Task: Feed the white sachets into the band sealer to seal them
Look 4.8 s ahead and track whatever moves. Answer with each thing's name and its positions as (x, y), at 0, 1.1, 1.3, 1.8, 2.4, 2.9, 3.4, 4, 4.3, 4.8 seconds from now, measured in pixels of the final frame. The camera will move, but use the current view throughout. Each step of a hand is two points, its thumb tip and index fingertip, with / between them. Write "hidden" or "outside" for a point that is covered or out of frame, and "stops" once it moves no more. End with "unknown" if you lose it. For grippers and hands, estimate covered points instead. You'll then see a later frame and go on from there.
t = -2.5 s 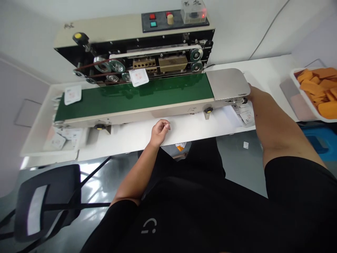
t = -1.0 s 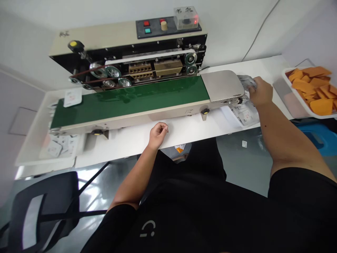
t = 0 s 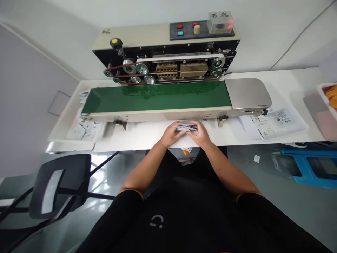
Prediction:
white sachet: hidden hidden hidden hidden (191, 125) (222, 106) (218, 77) (190, 80) stops
white sachet: hidden hidden hidden hidden hidden hidden hidden (185, 123) (236, 84) (210, 77)
right hand: (187, 131)/(189, 123) (188, 131)/(190, 122) (189, 129)/(191, 121) (193, 128)/(193, 124) (194, 127)/(192, 122) (222, 111)/(223, 109) (223, 81)/(223, 78) (190, 127)/(191, 126) (237, 91)/(236, 85) (220, 81)/(219, 79)

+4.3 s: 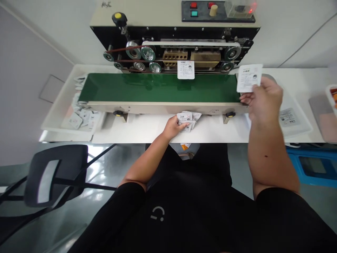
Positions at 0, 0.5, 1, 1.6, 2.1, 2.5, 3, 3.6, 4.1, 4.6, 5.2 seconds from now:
stack of white sachets: (188, 120) (188, 119) (186, 121) (189, 122) (189, 121) (187, 125) stops
white sachet: (249, 78) (221, 69) (221, 69) (221, 69) (221, 69) (221, 69) (221, 69) hidden hidden hidden hidden
white sachet: hidden hidden (185, 119) (249, 70) (215, 70) (215, 70) (215, 70) (215, 70) (215, 70) (215, 70) hidden
white sachet: hidden hidden hidden hidden hidden (191, 117) (236, 82) (217, 69) stops
white sachet: hidden hidden hidden hidden hidden hidden hidden hidden hidden (205, 114) (245, 71)
right hand: (249, 86)/(248, 80) (232, 74)/(231, 72) (190, 122)/(191, 122) (250, 79)/(256, 71) (226, 88)/(223, 89) (195, 119)/(195, 120) (238, 89)/(237, 87) (225, 68)/(226, 71) (195, 123)/(194, 119) (213, 110)/(211, 112) (249, 79)/(246, 75)

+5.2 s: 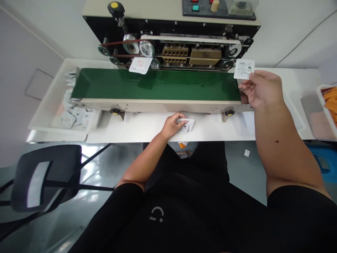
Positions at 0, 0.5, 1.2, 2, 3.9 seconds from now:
white sachet: (244, 69) (207, 68) (207, 68) (207, 68) hidden
white sachet: hidden hidden (195, 117) (209, 69) (209, 69)
white sachet: hidden hidden (182, 124) (182, 122) (179, 63)
left hand: (187, 122)/(184, 119) (185, 119)/(182, 117) (182, 117)/(179, 115) (180, 117)/(179, 114) (182, 120)/(180, 112)
right hand: (248, 77)/(246, 74) (214, 101)/(210, 100) (199, 118)/(198, 118) unknown

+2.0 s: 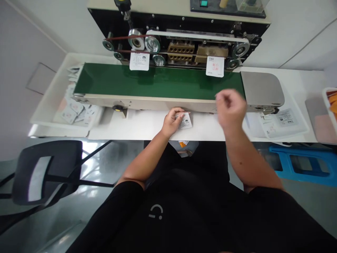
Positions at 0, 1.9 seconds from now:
white sachet: (185, 120) (185, 60)

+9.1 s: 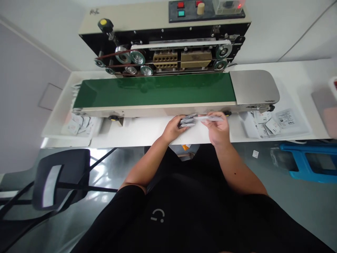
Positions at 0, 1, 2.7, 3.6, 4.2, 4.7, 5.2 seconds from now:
white sachet: (209, 118) (200, 69) (200, 69) (200, 69) hidden hidden hidden
white sachet: hidden hidden hidden (182, 121) (234, 66) (196, 70) (196, 70)
right hand: (205, 121)/(208, 114) (212, 105)/(212, 105) unknown

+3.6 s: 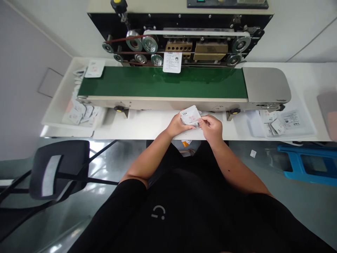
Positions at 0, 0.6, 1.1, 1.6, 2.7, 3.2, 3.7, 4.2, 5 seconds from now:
white sachet: (190, 115) (247, 62) (211, 62) (211, 62) (211, 62) (211, 62) (211, 62) hidden hidden
white sachet: hidden hidden hidden (228, 98) (197, 61) stops
white sachet: hidden hidden hidden hidden hidden hidden (191, 119) (233, 93) (217, 63)
left hand: (195, 130)/(191, 114) (196, 127)/(191, 114) (195, 125)/(189, 113) (196, 125)/(190, 113) (194, 123)/(188, 113) (196, 126)/(189, 112) (195, 130)/(189, 111) (195, 123)/(188, 113) (195, 123)/(188, 113)
right hand: (199, 119)/(199, 123) (250, 71)/(251, 69) (199, 118)/(201, 113) (232, 94)/(234, 95) (189, 122)/(195, 120) (194, 118)/(197, 119) (196, 117)/(199, 122) (234, 98)/(239, 98) unknown

